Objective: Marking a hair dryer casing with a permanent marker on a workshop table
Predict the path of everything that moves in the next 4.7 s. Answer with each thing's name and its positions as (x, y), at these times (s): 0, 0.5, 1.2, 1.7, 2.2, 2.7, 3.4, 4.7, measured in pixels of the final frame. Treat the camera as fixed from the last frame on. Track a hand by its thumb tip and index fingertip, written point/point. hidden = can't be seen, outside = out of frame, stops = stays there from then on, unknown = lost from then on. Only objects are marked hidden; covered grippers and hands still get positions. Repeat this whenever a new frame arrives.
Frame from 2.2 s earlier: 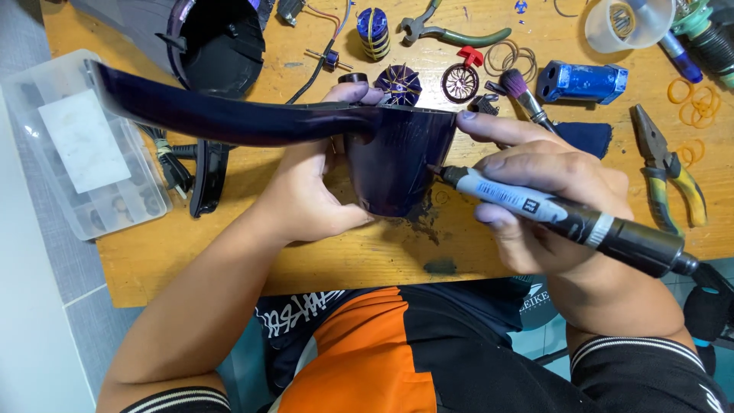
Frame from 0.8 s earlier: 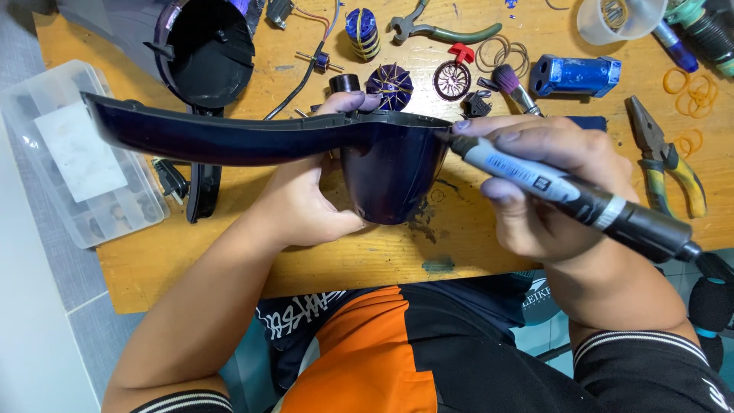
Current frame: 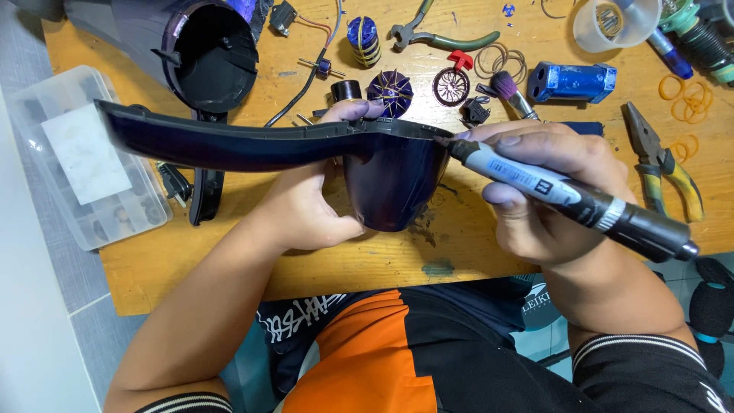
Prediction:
dark purple hair dryer casing half with handle: (367, 158) (367, 158) (366, 157) (367, 158) (367, 153) (367, 152) (367, 150) (363, 135)
black permanent marker with pale blue label: (568, 196) (569, 198) (565, 215) (566, 216) (544, 223) (546, 222) (539, 223) (526, 229)
left hand: (388, 214)/(373, 109) (388, 215)/(371, 110) (385, 214)/(368, 110) (388, 211)/(375, 111) (390, 213)/(366, 105) (389, 212)/(361, 102) (390, 213)/(358, 98) (388, 203)/(352, 100)
right hand: (498, 189)/(509, 147) (499, 192)/(508, 152) (483, 207)/(493, 176) (485, 208)/(496, 175) (469, 218)/(475, 182) (473, 215)/(479, 180) (468, 219)/(475, 182) (457, 230)/(457, 194)

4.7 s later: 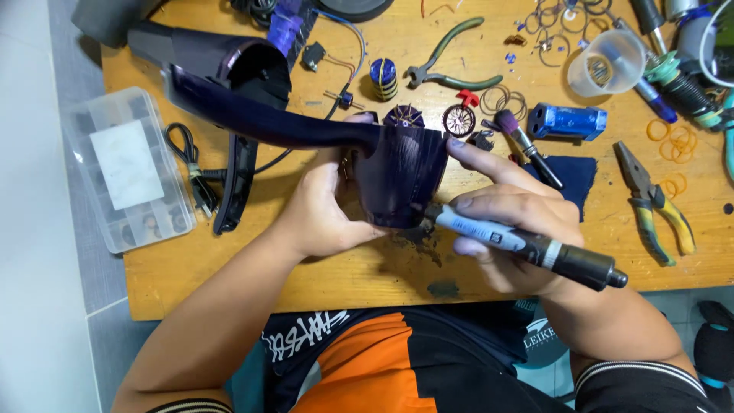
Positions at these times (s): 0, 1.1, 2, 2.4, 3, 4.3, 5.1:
dark purple hair dryer casing half with handle: (378, 158) (380, 153) (395, 134) (390, 137) (387, 139) stops
black permanent marker with pale blue label: (525, 244) (522, 239) (547, 220) (519, 234) (531, 239) (526, 250) (509, 257)
left hand: (399, 221)/(371, 128) (400, 222)/(359, 105) (421, 215)/(389, 101) (417, 216)/(366, 88) (424, 224)/(366, 86) (422, 222)/(363, 87) (424, 221)/(360, 88)
right hand: (463, 244)/(463, 212) (461, 240)/(462, 207) (491, 219)/(492, 187) (461, 230)/(464, 199) (474, 237)/(476, 201) (473, 251)/(472, 211) (451, 259)/(453, 217)

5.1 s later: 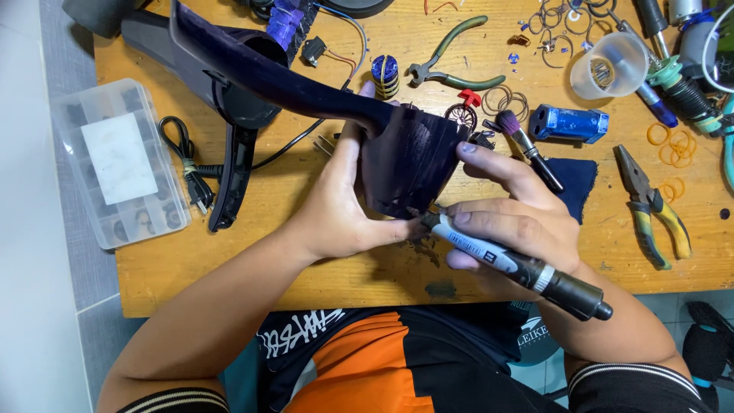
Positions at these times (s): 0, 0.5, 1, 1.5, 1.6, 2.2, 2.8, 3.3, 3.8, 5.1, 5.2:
dark purple hair dryer casing half with handle: (388, 140) (392, 148) (396, 152) (394, 157) (395, 158) (389, 149) (366, 133) (382, 180) (373, 178) (373, 189) (376, 194)
black permanent marker with pale blue label: (514, 264) (529, 254) (554, 235) (572, 228) (575, 226) (636, 214) (461, 153) (485, 143) (480, 146) (461, 176) (458, 176)
left hand: (427, 225)/(364, 86) (423, 224)/(371, 91) (425, 228)/(382, 96) (421, 232)/(389, 100) (421, 234)/(389, 101) (416, 230)/(388, 99) (397, 217)/(347, 82) (388, 301)/(407, 129) (361, 298)/(399, 120) (357, 309)/(400, 130) (364, 316)/(396, 129)
right hand: (454, 264)/(457, 222) (467, 242)/(474, 211) (492, 221)/(507, 186) (508, 215)/(525, 182) (512, 212)/(527, 180) (572, 183)/(594, 151) (465, 189)/(441, 148) (443, 176)/(467, 118) (434, 169)/(462, 118) (421, 183)/(434, 156) (411, 181)/(428, 155)

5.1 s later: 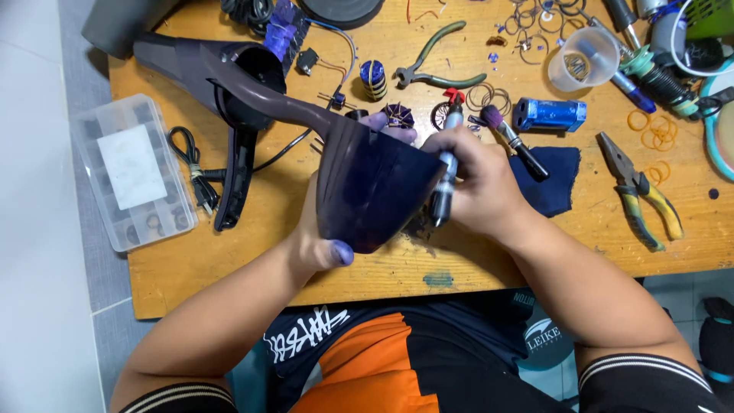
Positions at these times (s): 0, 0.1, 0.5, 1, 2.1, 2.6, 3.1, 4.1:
dark purple hair dryer casing half with handle: (361, 172) (365, 177) (333, 151) (363, 187) (358, 187) (350, 180) (371, 190) (342, 170)
black permanent marker with pale blue label: (447, 164) (444, 164) (397, 235) (487, 151) (502, 143) (498, 140) (510, 143) (448, 228)
left hand: (350, 280)/(385, 120) (358, 287)/(381, 120) (363, 240)/(311, 83) (352, 279)/(384, 131) (331, 273)/(389, 135) (320, 263)/(381, 129) (350, 281)/(394, 137) (339, 261)/(351, 102)
right hand: (411, 173)/(421, 147) (401, 172)/(416, 147) (376, 241)/(370, 209) (451, 161)/(473, 142) (509, 137)/(452, 140) (516, 135)/(455, 132) (490, 144)/(458, 141) (407, 213)/(436, 243)

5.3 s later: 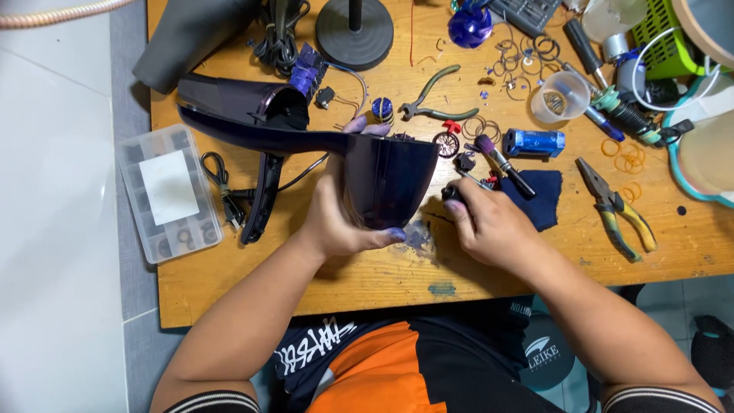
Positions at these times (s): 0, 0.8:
dark purple hair dryer casing half with handle: (373, 170) (381, 153)
black permanent marker with pale blue label: (454, 202) (565, 150)
left hand: (403, 238)/(364, 119) (416, 212)/(365, 128)
right hand: (453, 206)/(449, 190) (528, 159)/(524, 94)

